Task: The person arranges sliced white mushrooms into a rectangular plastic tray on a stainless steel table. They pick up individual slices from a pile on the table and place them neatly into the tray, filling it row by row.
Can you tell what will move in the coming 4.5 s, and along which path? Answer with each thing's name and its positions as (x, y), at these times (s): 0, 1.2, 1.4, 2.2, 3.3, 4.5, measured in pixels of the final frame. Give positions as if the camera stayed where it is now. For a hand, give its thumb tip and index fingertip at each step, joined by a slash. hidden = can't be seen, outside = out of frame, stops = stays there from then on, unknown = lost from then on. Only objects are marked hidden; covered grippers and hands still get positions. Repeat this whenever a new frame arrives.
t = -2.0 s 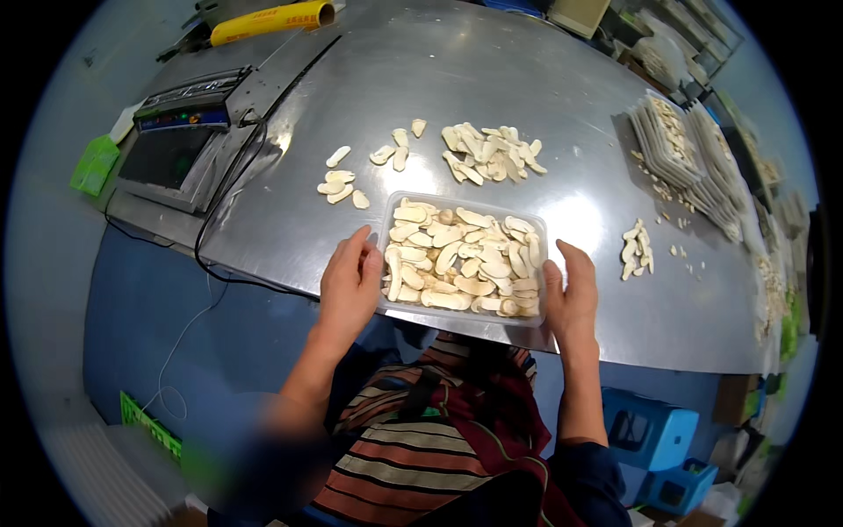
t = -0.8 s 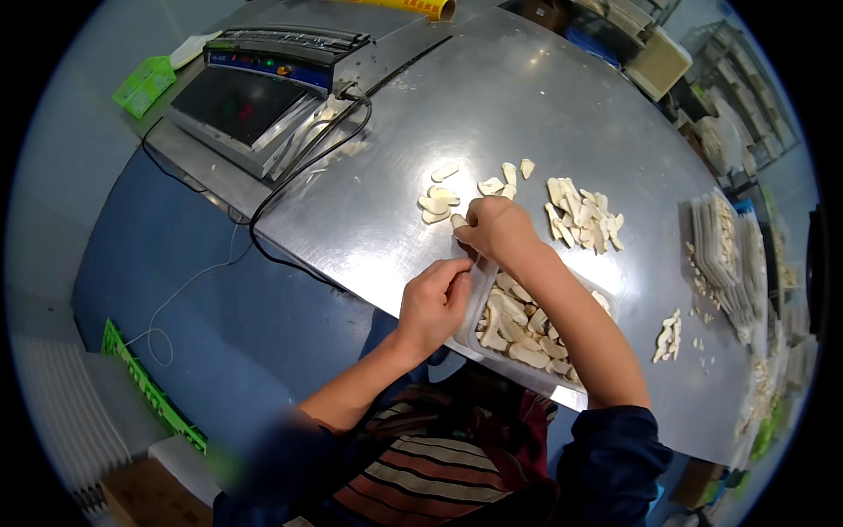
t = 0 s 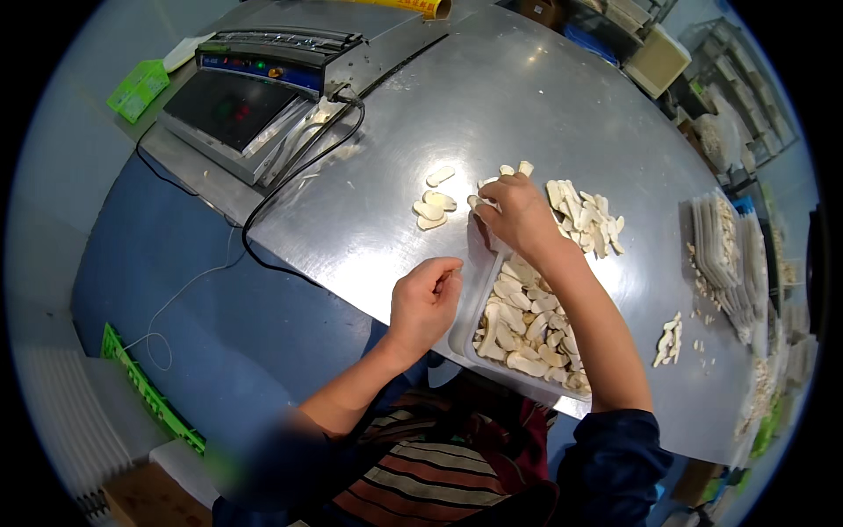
short oval mushroom slice: (476, 203) (475, 261) (491, 271) (521, 258) stops
broad white mushroom slice: (487, 183) (487, 183) (487, 183) (487, 183) (489, 192) (490, 284)
left hand: (457, 276)/(457, 263) (465, 256)/(468, 268) (477, 268)/(476, 277) (474, 264)/(476, 262) (473, 264)/(475, 254) (489, 290)/(493, 291)
right hand: (481, 206)/(488, 201) (491, 288)/(482, 270) (497, 298)/(506, 270) (526, 273)/(535, 259) (489, 198)/(500, 191) (500, 307)/(508, 294)

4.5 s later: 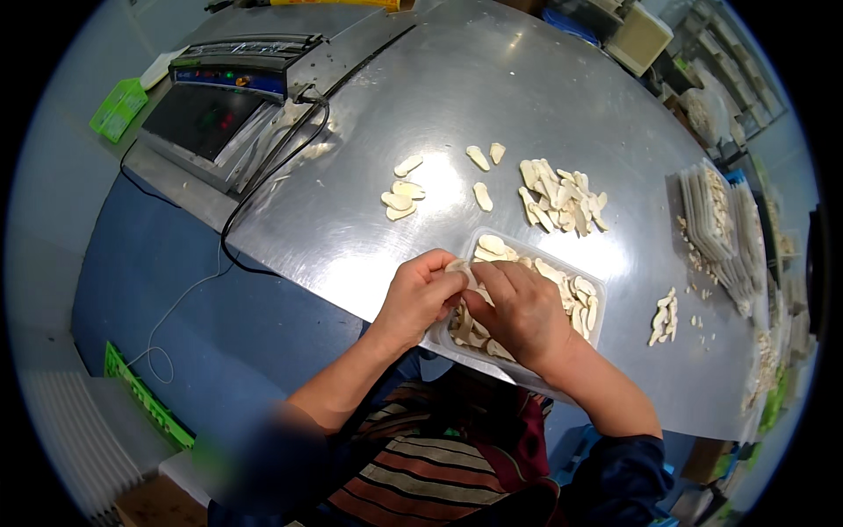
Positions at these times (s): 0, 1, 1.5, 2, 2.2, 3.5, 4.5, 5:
broad white mushroom slice: (460, 270) (488, 256) (488, 256) (488, 256) (488, 256) (488, 256) (488, 256) hidden
long white mushroom slice: (482, 196) (482, 196) (477, 191) (482, 294) (485, 294) (487, 273) hidden hidden
small tapered mushroom slice: (497, 153) (497, 153) (497, 153) (497, 153) (497, 153) (502, 171) (487, 284) (480, 281)
left hand: (462, 276)/(467, 278) (416, 256)/(418, 238) (428, 255)/(426, 240) (462, 289)/(462, 300) (466, 287)/(468, 299) (435, 257)/(432, 250) (441, 273)/(445, 279) (401, 254)/(401, 256)
right hand: (474, 294)/(480, 279) (512, 248)/(525, 230) (485, 199)/(495, 201) (488, 309)/(501, 284) (497, 313)/(506, 295) (506, 178)/(510, 171) (499, 296)/(504, 284) (503, 241)/(507, 228)

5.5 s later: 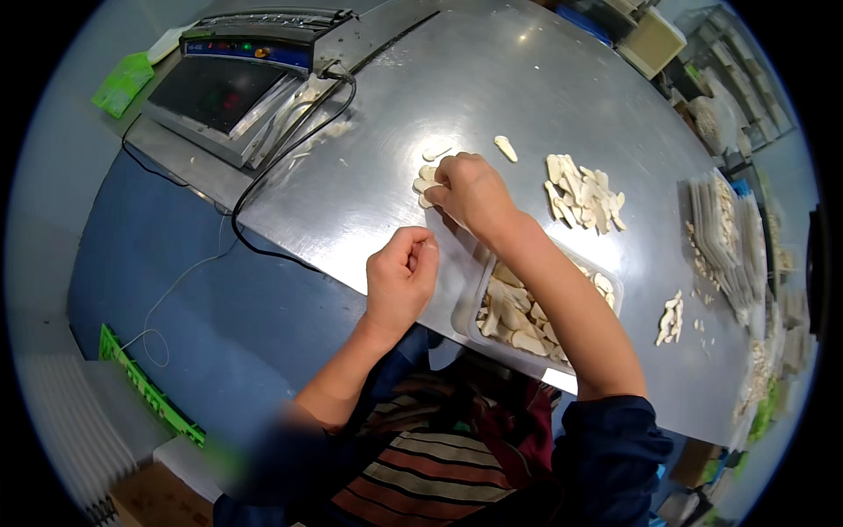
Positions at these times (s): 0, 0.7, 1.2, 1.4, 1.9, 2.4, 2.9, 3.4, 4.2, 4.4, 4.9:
oval white mushroom slice: (427, 186) (497, 287) (504, 301) (503, 306) (508, 284) hidden hidden hidden hidden hidden hidden
oblong white mushroom slice: (427, 202) (427, 202) (427, 202) (427, 202) (427, 202) (440, 201) (468, 268) (502, 320) hidden hidden hidden
rounded cream mushroom slice: (429, 173) (429, 173) (429, 173) (429, 173) (429, 173) (429, 173) (429, 173) (429, 173) (429, 173) (438, 177) (464, 306)
left hand: (432, 242)/(429, 240) (480, 289)/(482, 296) (486, 294)/(486, 304) (487, 304)/(485, 312) (443, 259)/(448, 264) (417, 241)/(414, 235) (445, 271)/(451, 262) (488, 315)/(487, 323) (419, 231)/(418, 227) (419, 230)/(413, 225) (461, 315)/(463, 310)
right hand: (433, 191)/(445, 185) (511, 315)/(512, 289) (503, 321)/(521, 297) (506, 329)/(522, 306) (513, 299)/(526, 280) (454, 205)/(451, 194) (479, 261)/(487, 257) (513, 334)/(524, 317) (484, 209)/(489, 194) (450, 184)/(454, 172) (477, 316)/(480, 306)

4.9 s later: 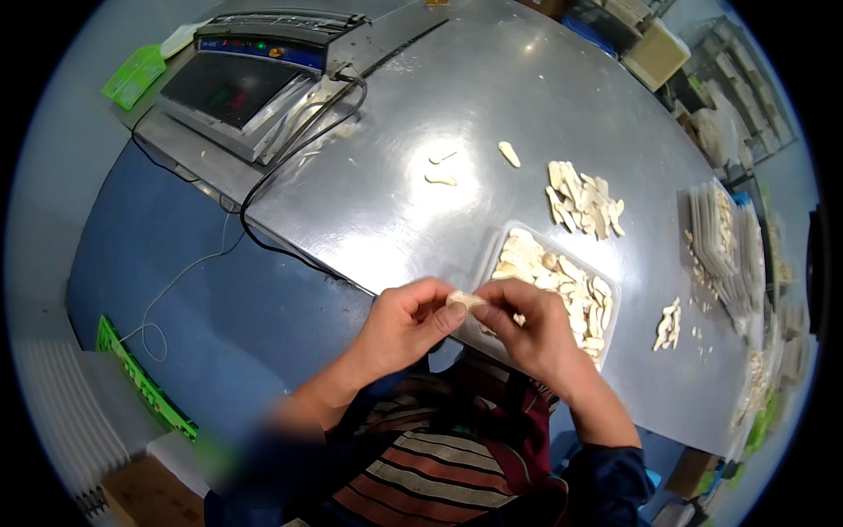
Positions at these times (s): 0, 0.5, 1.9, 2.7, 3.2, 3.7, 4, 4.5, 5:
rounded cream mushroom slice: (465, 302) (496, 321) hidden hidden hidden hidden hidden hidden hidden
slim white mushroom slice: (441, 179) (441, 179) (430, 188) (490, 321) (490, 311) hidden hidden hidden hidden
narrow white mushroom slice: (443, 154) (443, 154) (443, 154) (443, 154) (443, 154) (442, 161) (462, 157) (478, 152) (490, 165)
left hand: (462, 310)/(464, 307) (477, 315)/(477, 326) (411, 227)/(400, 213) (479, 313)/(476, 323) (395, 247)/(396, 248) (396, 227)/(386, 218) (393, 224)/(383, 215) (396, 227)/(387, 220) (397, 227)/(390, 218)
right hand: (478, 312)/(481, 303) (511, 337)/(516, 324) (435, 189)/(447, 184) (502, 340)/(509, 330) (527, 297)/(535, 279) (457, 164)/(455, 153) (461, 165)/(463, 154) (495, 145)/(487, 133) (489, 168)/(501, 171)

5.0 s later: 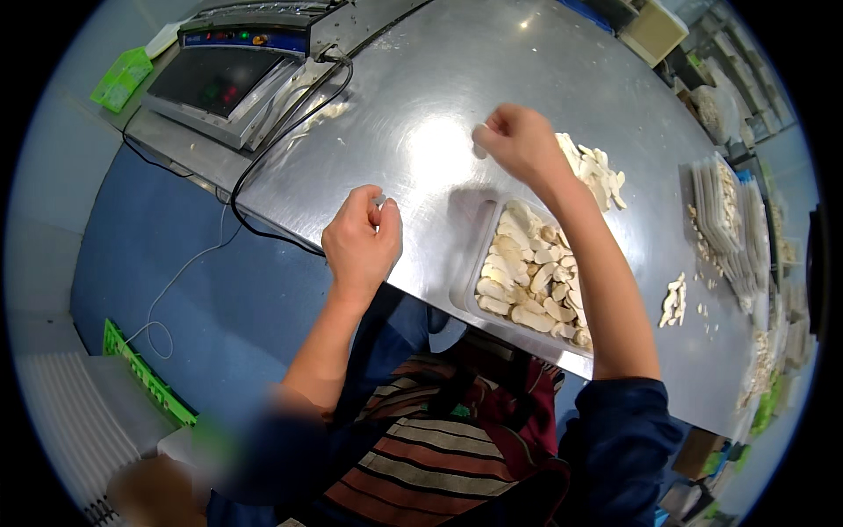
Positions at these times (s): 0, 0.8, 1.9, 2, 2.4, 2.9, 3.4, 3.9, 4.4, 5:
narrow white mushroom slice: (481, 137) (488, 337) (488, 302) (488, 302) (486, 298) (492, 306) stops
thin capped mushroom slice: hidden hidden hidden hidden hidden hidden hidden (570, 187) (551, 273) (579, 253)
left hand: (388, 205)/(380, 196) (478, 332)/(472, 340) (453, 272)/(451, 266) (462, 274)/(456, 259) (468, 279)/(461, 258) (466, 268)/(461, 256) (468, 264)/(466, 253) (469, 258)/(465, 242) (533, 269)/(526, 279) (464, 215)/(462, 218)
right hand: (480, 141)/(492, 143) (501, 352)/(511, 336) (547, 310)/(555, 297) (550, 310)/(556, 299) (504, 304)/(498, 292) (564, 287)/(562, 271) (593, 216)/(589, 209) (576, 196)/(573, 202) (556, 282)/(559, 269) (563, 253)/(570, 235)

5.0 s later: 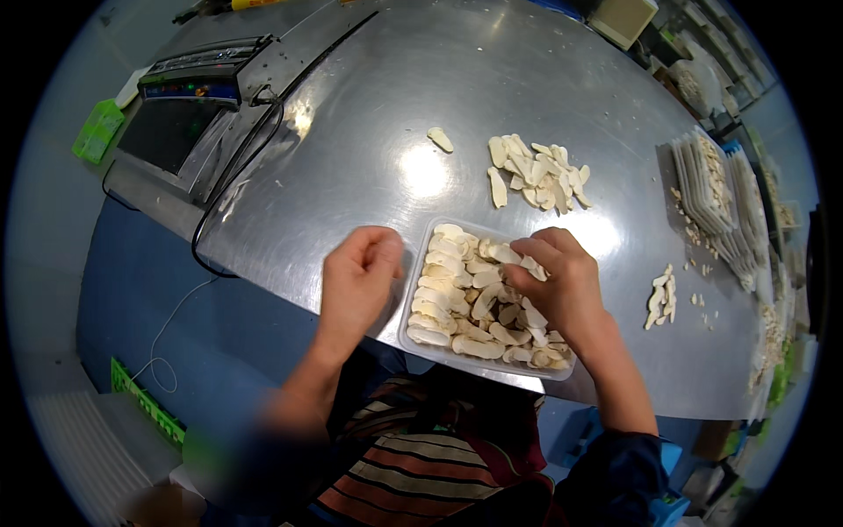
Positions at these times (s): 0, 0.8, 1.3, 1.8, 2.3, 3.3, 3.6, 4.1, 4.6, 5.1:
thin capped mushroom slice: (531, 267) (619, 276) (612, 301) (612, 301) (612, 301) (612, 301) (611, 294) (606, 298) (604, 290) (476, 283)
curved white mushroom slice: hidden hidden hidden (529, 315) (561, 296) (474, 250) stops
left hand: (397, 244)/(399, 246) (369, 227)/(369, 223) (363, 223)/(363, 221) (365, 223)/(365, 219) (366, 224)/(366, 220) (374, 226)/(371, 221) (367, 224)/(366, 219) (365, 227)/(363, 220) (364, 226)/(364, 221) (431, 280)/(434, 267)
right hand: (514, 270)/(519, 249) (617, 290)/(625, 294) (568, 318)/(570, 311) (539, 319)/(540, 307) (561, 293)/(568, 292) (610, 248)/(611, 248) (616, 308)/(623, 307) (615, 311)/(618, 303) (606, 303)/(613, 297) (492, 282)/(482, 297)

